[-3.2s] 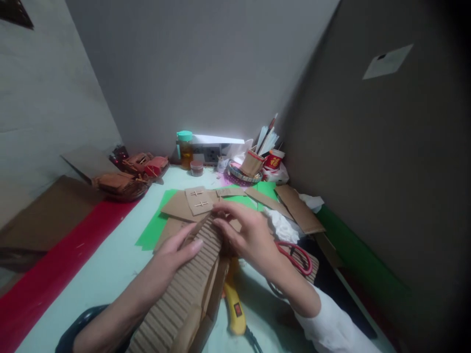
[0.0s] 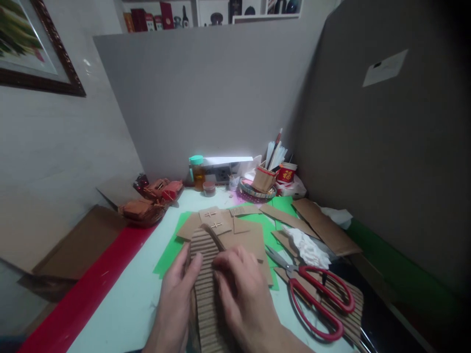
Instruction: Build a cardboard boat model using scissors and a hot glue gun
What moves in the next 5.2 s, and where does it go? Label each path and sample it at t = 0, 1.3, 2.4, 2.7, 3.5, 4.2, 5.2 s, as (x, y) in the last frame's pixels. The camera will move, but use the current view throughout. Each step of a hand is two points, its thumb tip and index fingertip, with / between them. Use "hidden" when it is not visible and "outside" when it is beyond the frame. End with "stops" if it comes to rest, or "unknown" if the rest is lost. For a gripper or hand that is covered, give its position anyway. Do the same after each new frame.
corrugated cardboard deck strip: (206, 299) (219, 327) (226, 329) (236, 327) outside (183, 275) (177, 254)
cardboard boat hull: (199, 304) (239, 335) (229, 335) (221, 329) outside (168, 305) (177, 281)
left hand: (203, 247)/(198, 235) (211, 256)/(228, 253) (214, 258)/(223, 260) (221, 262)/(231, 256) (226, 268)/(233, 263) (142, 232)/(149, 238) (134, 233)/(136, 234)
right hand: (224, 270)/(214, 272) (229, 251)/(224, 239) (233, 246)/(231, 253) (235, 247)/(230, 246) (221, 259)/(223, 239) (218, 256)/(213, 271) (217, 264)/(220, 266)

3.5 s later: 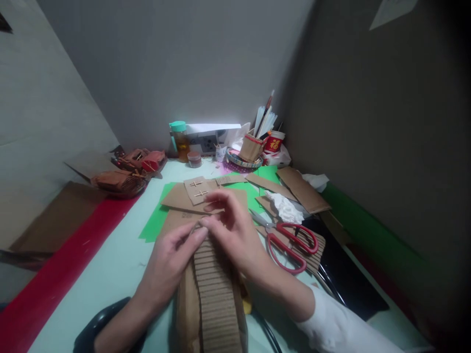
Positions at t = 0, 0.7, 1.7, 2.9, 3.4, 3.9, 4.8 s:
corrugated cardboard deck strip: (215, 294) (165, 235) (160, 219) (139, 215) (112, 230) (125, 243) (168, 243)
cardboard boat hull: (195, 294) (153, 260) (164, 242) (100, 260) stops
red-handled scissors: (286, 239) (286, 239) (286, 239) (269, 226) (273, 220) (283, 206) (199, 240)
left hand: (209, 226)/(216, 223) (114, 197)/(125, 204) (110, 202)/(113, 204) (151, 187)/(149, 180) (120, 181)/(119, 167) (134, 181)/(142, 179) (173, 191)/(177, 173)
right hand: (204, 219)/(205, 201) (201, 216)/(197, 231) (200, 224)/(204, 227) (284, 234)/(273, 224) unknown

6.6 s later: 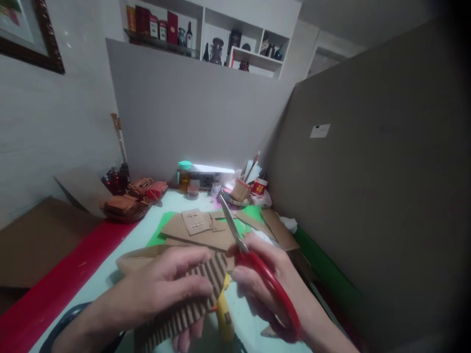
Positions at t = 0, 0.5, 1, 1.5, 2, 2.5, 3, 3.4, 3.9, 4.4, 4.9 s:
corrugated cardboard deck strip: (184, 309) (192, 279) (185, 280) (147, 254) (162, 259) (162, 256) (157, 253) (153, 256) (169, 263) (178, 267) (173, 262)
red-handled scissors: (252, 263) (246, 255) (251, 289) (249, 293) (233, 319) (236, 319) (240, 313) (244, 313) (248, 316) (251, 320) (254, 321)
right hand: (228, 268)/(231, 265) (221, 249)/(223, 241) (211, 285)/(213, 271) (231, 287)/(221, 261) (207, 352)/(209, 310) (214, 332)/(202, 299) (212, 318)/(233, 332) (226, 311)/(247, 334) (222, 341)/(251, 337) (231, 322)/(253, 342) (232, 335)/(253, 342)

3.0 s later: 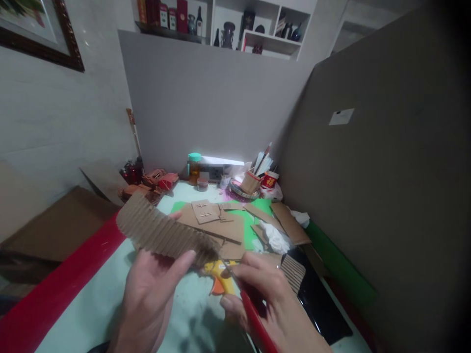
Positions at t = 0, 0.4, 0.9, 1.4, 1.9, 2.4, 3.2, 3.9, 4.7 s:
corrugated cardboard deck strip: (166, 234) (163, 237) (178, 244) (186, 248) (182, 243) (188, 242) (210, 250) (237, 239) (232, 249)
red-handled scissors: (244, 294) (248, 294) (252, 297) (255, 301) (258, 303) (297, 251) (270, 243) stops
left hand: (193, 243)/(170, 210) (193, 245)/(177, 213) (205, 254)/(200, 219) (208, 257)/(204, 227) (208, 250)/(205, 234) (199, 244)/(198, 228) (221, 269)/(219, 262) (143, 219)/(142, 217) (133, 224)/(132, 226)
right hand: (218, 296)/(238, 311) (231, 291)/(250, 314) (227, 317)/(255, 317) (235, 302)/(256, 322) (236, 313)/(257, 322) (277, 242)/(280, 239) (213, 235)/(209, 227) (236, 223)/(238, 219) (230, 234)/(233, 223)

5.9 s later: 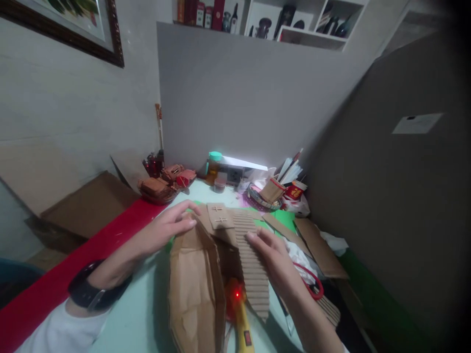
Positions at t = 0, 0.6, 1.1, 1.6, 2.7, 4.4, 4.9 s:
corrugated cardboard deck strip: (250, 260) (251, 249) (252, 241) (252, 241) (252, 241) (247, 254) (207, 265)
cardboard boat hull: (197, 289) (225, 284) (219, 291) (211, 287) (223, 282) hidden (190, 269)
left hand: (199, 219)/(200, 218) (221, 233)/(219, 233) (219, 242)/(221, 242) (208, 242)/(214, 240) (219, 244)/(215, 236) unknown
right hand: (247, 232)/(244, 234) (233, 246)/(230, 253) (228, 253)/(219, 252) (221, 256)/(212, 262) (230, 247)/(217, 238) (268, 250)/(260, 256) (219, 252)/(220, 255)

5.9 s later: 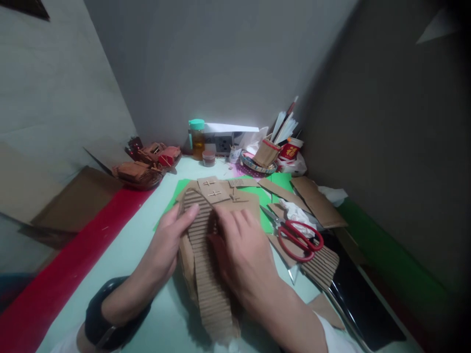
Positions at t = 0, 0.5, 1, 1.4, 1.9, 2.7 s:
corrugated cardboard deck strip: (206, 265) (201, 262) (205, 277) (205, 273) (205, 265) (206, 261)
cardboard boat hull: (195, 270) (203, 266) (213, 277) (215, 274) (215, 267) (218, 256)
left hand: (202, 201)/(205, 191) (209, 207)/(208, 196) (228, 231)/(230, 215) (227, 237)/(232, 216) (220, 234)/(225, 213) (211, 225)/(217, 212)
right hand: (217, 232)/(212, 214) (223, 236)/(209, 219) (225, 226)/(210, 212) (227, 223)/(220, 207) (227, 225)/(219, 213) (236, 230)/(224, 231)

